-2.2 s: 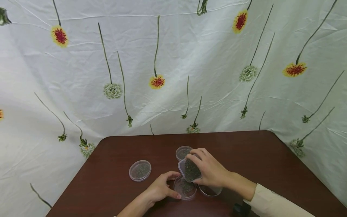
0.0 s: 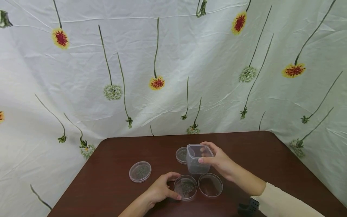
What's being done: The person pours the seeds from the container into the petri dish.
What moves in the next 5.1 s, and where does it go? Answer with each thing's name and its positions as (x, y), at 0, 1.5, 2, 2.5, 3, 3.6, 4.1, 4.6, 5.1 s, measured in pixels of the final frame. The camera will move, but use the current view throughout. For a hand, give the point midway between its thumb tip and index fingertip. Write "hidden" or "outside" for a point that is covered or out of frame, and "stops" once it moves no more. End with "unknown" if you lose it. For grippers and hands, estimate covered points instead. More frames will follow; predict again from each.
clear square plastic seed container: (199, 159) (232, 155) (243, 155) (246, 160) stops
right hand: (193, 151) (225, 149) (236, 149) (240, 154) (240, 154) (243, 142) (231, 140) (219, 148) (208, 162)

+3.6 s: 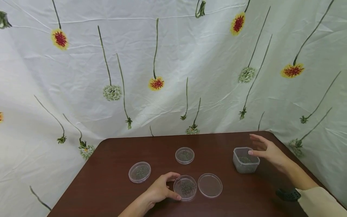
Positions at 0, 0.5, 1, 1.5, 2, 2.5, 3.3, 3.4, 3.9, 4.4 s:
clear round petri dish lid: (210, 185) (210, 185) (210, 185) (210, 185) (210, 185) (210, 185) (208, 183) (207, 181) (202, 176) (194, 177)
right hand: (242, 142) (230, 140) (218, 148) (208, 162) (205, 170) (206, 180) (202, 182) (201, 179) (193, 173) (185, 176)

